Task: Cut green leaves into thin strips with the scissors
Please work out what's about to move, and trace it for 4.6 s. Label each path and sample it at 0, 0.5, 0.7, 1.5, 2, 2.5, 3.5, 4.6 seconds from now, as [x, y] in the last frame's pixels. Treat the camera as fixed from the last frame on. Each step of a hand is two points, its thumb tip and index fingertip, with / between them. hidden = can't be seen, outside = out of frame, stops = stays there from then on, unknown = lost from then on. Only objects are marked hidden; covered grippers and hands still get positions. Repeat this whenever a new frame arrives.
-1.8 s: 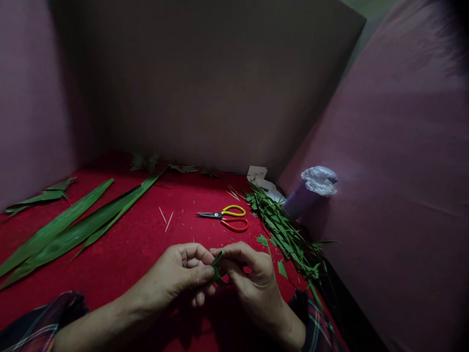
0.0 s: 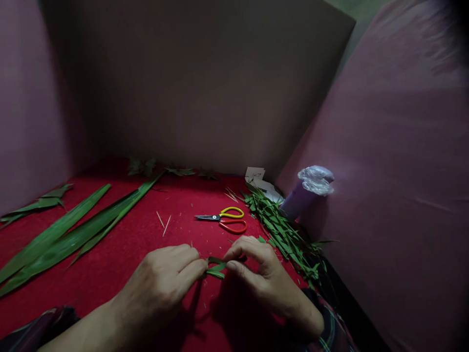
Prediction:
folded green leaf strip: [215, 271] [211, 261] [209, 257] [216, 269] [216, 268] [215, 266] [220, 273] [216, 263]
left hand: [200, 271]/[204, 277] [198, 265]/[203, 269] [193, 264]/[203, 262] [201, 276]/[213, 282] [205, 277]/[213, 283] [204, 277]/[214, 283] [213, 281]/[215, 293] [207, 272]/[213, 279]
right hand: [227, 263]/[226, 265] [235, 255]/[230, 255] [234, 251]/[229, 263] [226, 276]/[227, 268] [226, 267]/[220, 270] [221, 269]/[223, 267] [220, 290]/[219, 265] [225, 271]/[216, 269]

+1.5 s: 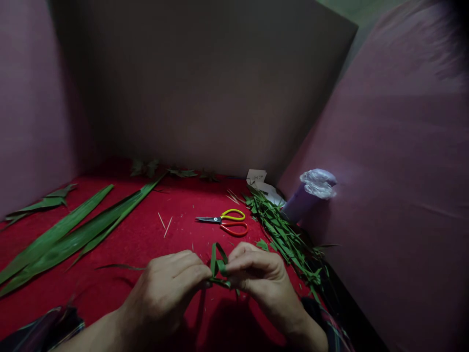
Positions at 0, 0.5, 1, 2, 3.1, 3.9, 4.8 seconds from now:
left hand: [203, 279]/[214, 285] [206, 280]/[215, 286] [206, 280]/[216, 286] [214, 284]/[216, 296] [208, 275]/[214, 282] stops
right hand: [227, 279]/[229, 271] [228, 271]/[222, 273] [222, 272]/[225, 270] [222, 293]/[221, 268] [226, 274]/[218, 272] [229, 273]/[223, 268] [227, 275]/[221, 268]

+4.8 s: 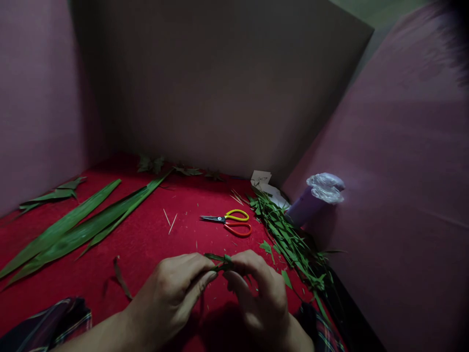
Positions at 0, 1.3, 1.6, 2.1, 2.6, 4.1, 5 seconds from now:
left hand: [211, 275]/[220, 280] [213, 276]/[223, 278] [213, 275]/[223, 279] [213, 275]/[223, 278] [212, 278]/[228, 266] [212, 279]/[226, 277] [211, 280]/[222, 283]
right hand: [232, 274]/[227, 267] [232, 275]/[229, 264] [229, 279]/[225, 265] [229, 283]/[230, 264] [230, 286]/[225, 272] [235, 281]/[234, 271] [229, 286]/[222, 285]

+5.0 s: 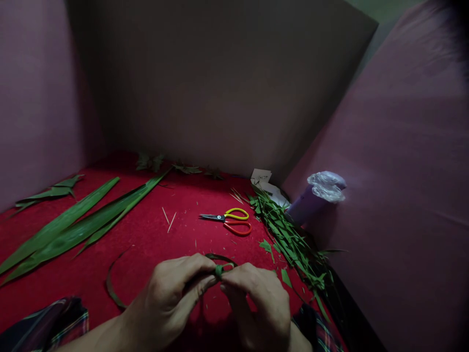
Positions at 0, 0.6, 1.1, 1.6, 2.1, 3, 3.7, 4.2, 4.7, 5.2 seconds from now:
left hand: [210, 280]/[221, 283] [210, 277]/[226, 269] [207, 279]/[226, 269] [208, 281]/[226, 269] [209, 282]/[228, 271] [208, 284]/[226, 276] [209, 284]/[227, 272] [211, 282]/[227, 272] [211, 270]/[217, 265] [209, 264]/[214, 258]
right hand: [228, 285]/[221, 285] [232, 281]/[225, 283] [230, 278]/[222, 269] [233, 278]/[222, 271] [231, 280]/[217, 272] [229, 282]/[219, 288] [231, 282]/[212, 282] [229, 276]/[217, 272] [225, 276]/[221, 290] [228, 277]/[229, 293]

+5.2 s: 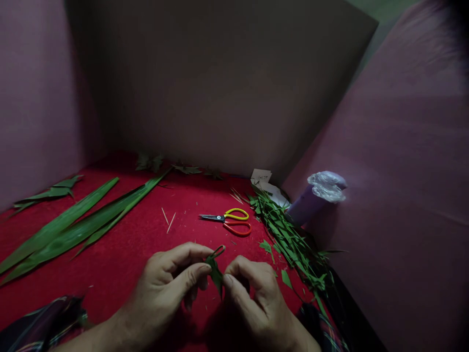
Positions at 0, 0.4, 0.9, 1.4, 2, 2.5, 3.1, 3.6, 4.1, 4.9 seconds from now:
folded green leaf strip: [215, 270] [215, 270] [215, 269] [219, 288] [218, 295] [221, 291] [218, 278] [220, 273] [216, 289] [216, 283]
left hand: [208, 264]/[213, 259] [207, 264]/[212, 258] [209, 271]/[217, 267] [196, 295]/[223, 291] [202, 306]/[219, 303] [206, 293]/[226, 294] [217, 284]/[218, 292] [215, 252]/[219, 277] [222, 273]/[208, 281] [222, 266]/[211, 279]
right hand: [227, 277]/[229, 294] [227, 277]/[229, 295] [223, 279]/[219, 278] [233, 296]/[220, 288] [233, 299]/[223, 293] [236, 294]/[225, 293] [233, 284]/[229, 295] [228, 272]/[235, 277] [219, 289]/[226, 292] [226, 283]/[229, 286]

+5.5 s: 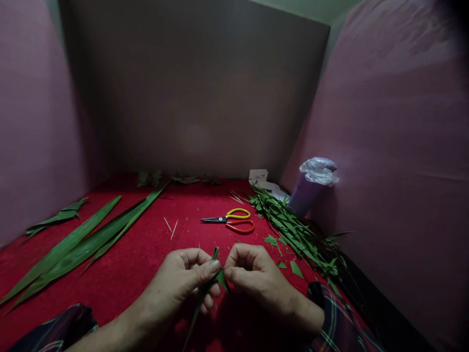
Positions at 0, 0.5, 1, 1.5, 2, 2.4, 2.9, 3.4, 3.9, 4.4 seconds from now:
folded green leaf strip: [218, 275] [211, 259] [217, 264] [218, 268] [215, 263] stops
left hand: [225, 260]/[213, 273] [214, 246]/[209, 260] [220, 254]/[212, 266] [221, 254]/[213, 266] [224, 264]/[211, 269] [222, 264]/[211, 267] [223, 264]/[213, 269] [224, 264]/[217, 263] [223, 265]/[215, 268] [222, 264]/[214, 268]
right hand: [227, 272]/[232, 277] [225, 267]/[217, 265] [219, 269]/[223, 266] [221, 269]/[226, 261] [221, 268]/[227, 259] [222, 268]/[227, 261] [224, 265]/[223, 272] [226, 266]/[229, 280] [226, 264]/[231, 278] [226, 263]/[226, 277]

